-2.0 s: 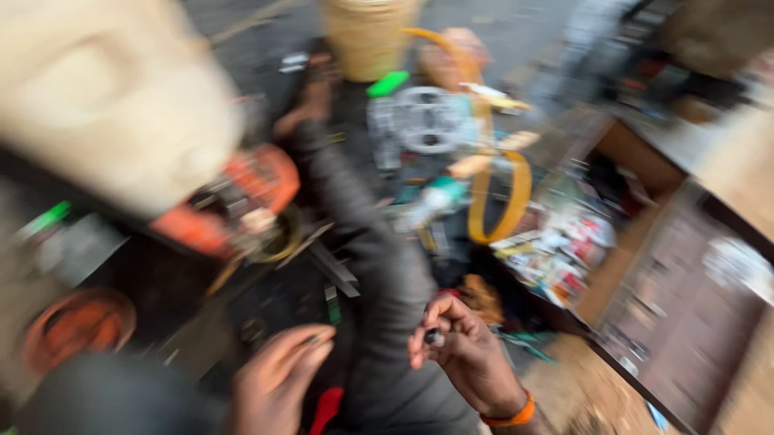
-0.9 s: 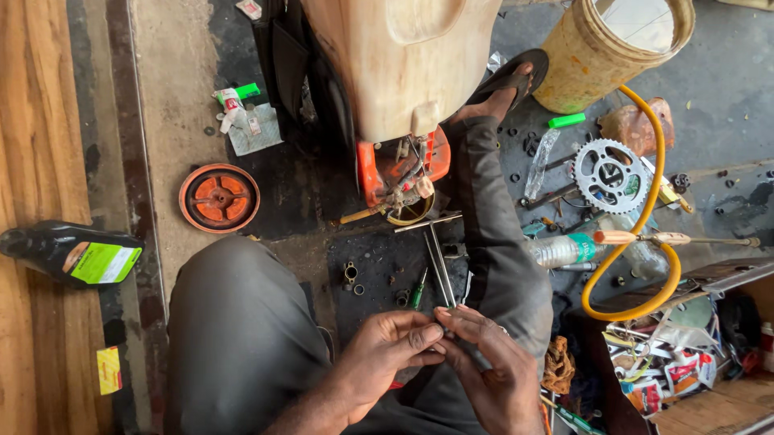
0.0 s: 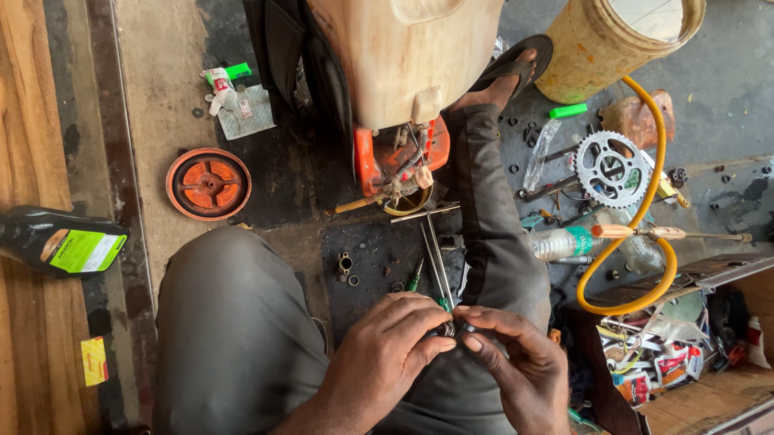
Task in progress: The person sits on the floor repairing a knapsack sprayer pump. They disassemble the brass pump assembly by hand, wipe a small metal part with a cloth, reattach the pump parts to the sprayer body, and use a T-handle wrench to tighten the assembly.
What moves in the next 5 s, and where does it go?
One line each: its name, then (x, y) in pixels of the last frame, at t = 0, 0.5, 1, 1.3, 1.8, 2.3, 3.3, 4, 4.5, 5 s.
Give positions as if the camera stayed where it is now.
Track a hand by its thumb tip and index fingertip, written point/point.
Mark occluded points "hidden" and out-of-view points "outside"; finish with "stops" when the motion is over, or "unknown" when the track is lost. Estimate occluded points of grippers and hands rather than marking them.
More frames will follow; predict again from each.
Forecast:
brass flanged pump housing: (345, 263) (345, 263) (345, 263) (345, 263) (345, 263) (345, 263) (345, 263) (345, 263) (351, 251) (344, 233)
small black rubber seal: (467, 327) (454, 321) (446, 326) (461, 352) (490, 368) (471, 365) (423, 327) hidden hidden hidden
left hand: (452, 344)/(443, 313) (447, 331)/(459, 331) (445, 337)/(439, 330) (459, 368)/(446, 344) (503, 387)/(494, 357) (487, 385)/(470, 364) (410, 321)/(430, 323) (393, 317)/(400, 323) (363, 298)/(372, 299) (302, 188)/(351, 205)
right hand: (470, 343)/(473, 321) (462, 336)/(463, 310) (454, 346)/(456, 320) (473, 364)/(465, 345) (498, 378)/(505, 363) (479, 369)/(483, 351) (416, 335)/(413, 311) (337, 239)/(340, 226) (321, 241)/(337, 232) (298, 254)/(316, 207)

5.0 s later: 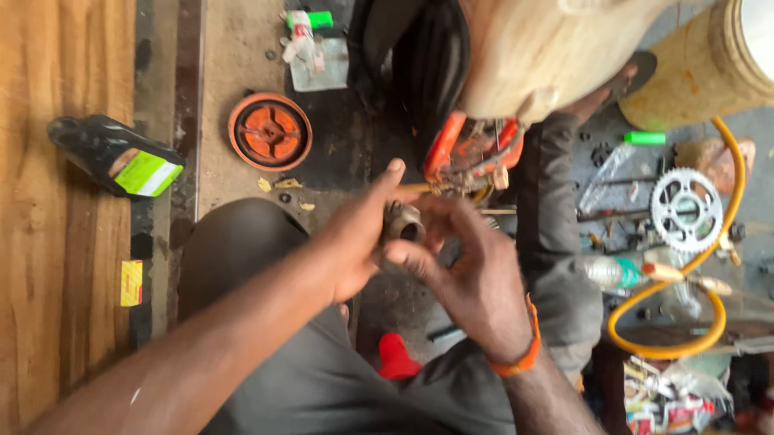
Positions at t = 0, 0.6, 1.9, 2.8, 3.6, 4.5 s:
brass flanged pump housing: (403, 225) (418, 226) (446, 359) (448, 365) (460, 330) (462, 319)
small brass sleeve ring: hidden hidden (499, 341) (494, 330) (529, 331) hidden
left hand: (402, 180)/(444, 208) (416, 153)/(425, 183) (574, 373)/(564, 387) (574, 373)/(567, 382) (505, 307)/(515, 326) (489, 297)/(501, 311)
right hand: (397, 256)/(423, 207) (392, 254)/(393, 252) (583, 429)/(597, 390) (575, 400)/(598, 391) (609, 368)/(580, 358) (499, 364)/(504, 350)

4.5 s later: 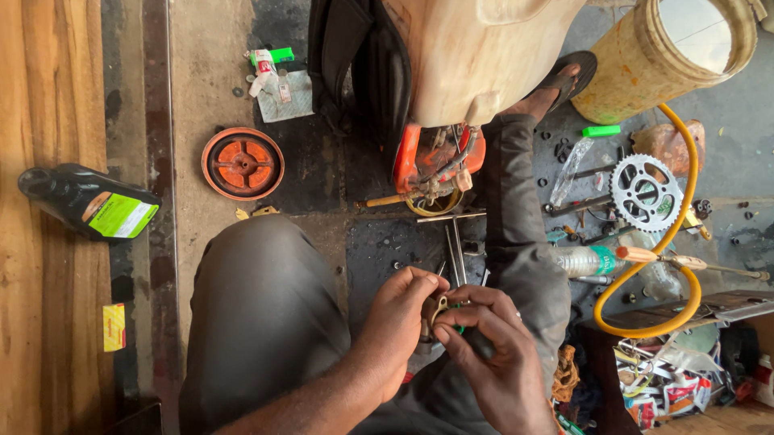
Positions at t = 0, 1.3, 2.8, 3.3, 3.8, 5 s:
brass flanged pump housing: (433, 314) (343, 222) (461, 382) (454, 367) (453, 364) (444, 319)
left hand: (428, 277)/(442, 289) (346, 168)/(356, 193) (503, 334)/(503, 366) (491, 325)/(496, 345) (490, 324)/(496, 345) (440, 270)/(449, 293)
right hand: (442, 337)/(445, 324) (407, 281)/(407, 265) (500, 363)/(507, 344) (510, 361)/(494, 326) (517, 343)/(495, 328) (460, 333)/(468, 314)

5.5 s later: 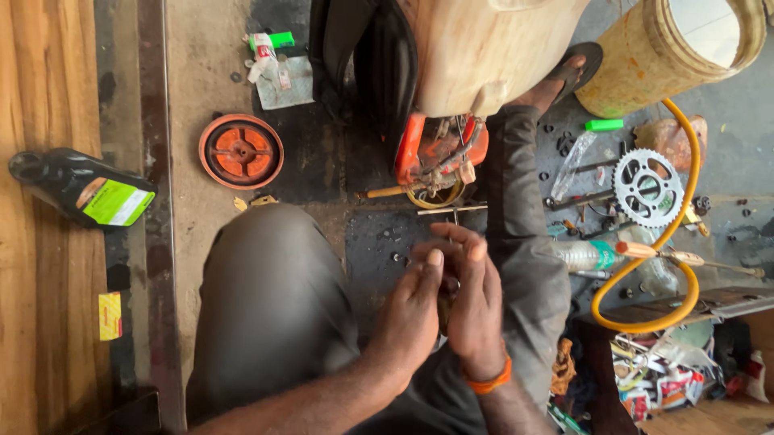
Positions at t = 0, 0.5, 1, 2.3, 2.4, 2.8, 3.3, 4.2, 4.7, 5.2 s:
brass flanged pump housing: (444, 304) (429, 276) (393, 262) (411, 291) (429, 293) hidden hidden hidden hidden hidden
flat metal gasket plate: hidden hidden hidden (468, 291) (485, 301) (488, 316) (524, 313) (540, 330) (540, 336) (540, 343)
orange-brown cloth rag: (562, 366) (562, 366) (562, 366) (562, 366) (562, 366) (562, 366) (584, 369) (528, 347) (517, 356) (550, 347)
left hand: (433, 251)/(454, 273) (423, 211)/(437, 246) (381, 181)/(404, 237) (448, 290)/(435, 279) (456, 304)/(451, 295) (478, 326)/(469, 320) (511, 331)/(501, 320) (534, 352)/(519, 343) (537, 344)/(526, 335) (530, 337)/(518, 334)
right hand: (480, 246)/(438, 230) (520, 193)/(440, 192) (403, 278)/(404, 274) (484, 294)/(477, 303) (507, 308)/(499, 314) (541, 342)/(530, 335) (603, 381)/(604, 378) (558, 338)/(526, 324) (525, 346)/(506, 330) (614, 324)/(562, 306)

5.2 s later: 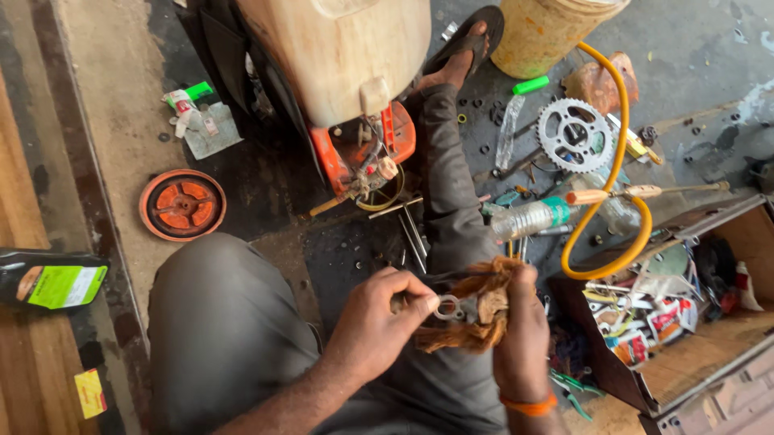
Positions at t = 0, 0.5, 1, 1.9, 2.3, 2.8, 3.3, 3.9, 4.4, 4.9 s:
brass flanged pump housing: hidden hidden hidden hidden hidden (376, 291) (382, 287) (391, 281) hidden hidden
flat metal gasket plate: (447, 307) (466, 321) (439, 341) (423, 324) (436, 302) hidden hidden hidden hidden hidden
orange-brown cloth rag: (476, 308) (461, 322) (613, 352) (526, 339) hidden hidden hidden hidden hidden hidden
black cord strand: hidden hidden (509, 309) (485, 304) stops
left hand: (435, 304)/(427, 303) (438, 310)/(428, 310) (430, 327)/(420, 325) (417, 315)/(409, 314) (417, 293)/(413, 303) (350, 237)/(390, 268) (379, 249)/(392, 261) (365, 234)/(381, 242) (376, 247)/(385, 251) (465, 238)/(471, 242)
right hand: (520, 268)/(476, 264) (494, 295)/(472, 286) (658, 337)/(647, 315) (556, 318)/(548, 298) (472, 310)/(460, 291) (401, 298)/(406, 286) (377, 297)/(379, 269) (383, 305)/(409, 253) (373, 339)/(385, 279) (473, 415)/(457, 377)

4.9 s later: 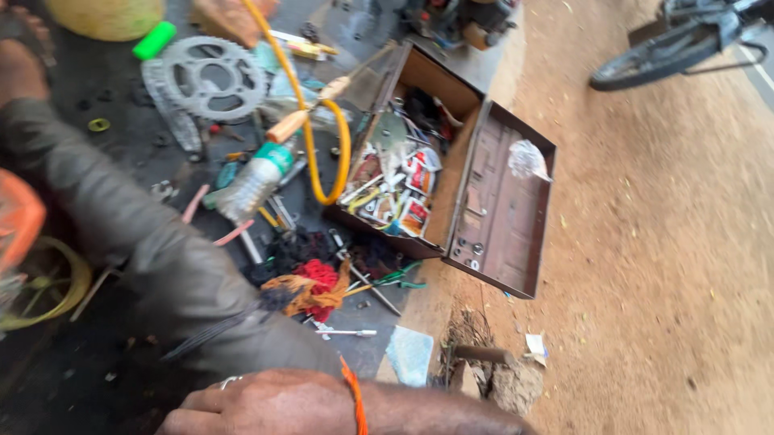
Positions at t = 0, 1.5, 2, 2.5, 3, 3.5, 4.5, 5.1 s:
brass flanged pump housing: hidden outside outside outside outside (54, 434) (66, 418) outside
left hand: (100, 284)/(133, 273) outside outside outside outside outside/(39, 411) outside/(52, 405) outside/(37, 430)
right hand: outside (116, 361)/(102, 351) outside outside/(43, 422) outside (82, 421)/(20, 403) (127, 405)/(107, 381) (125, 427)/(97, 404)

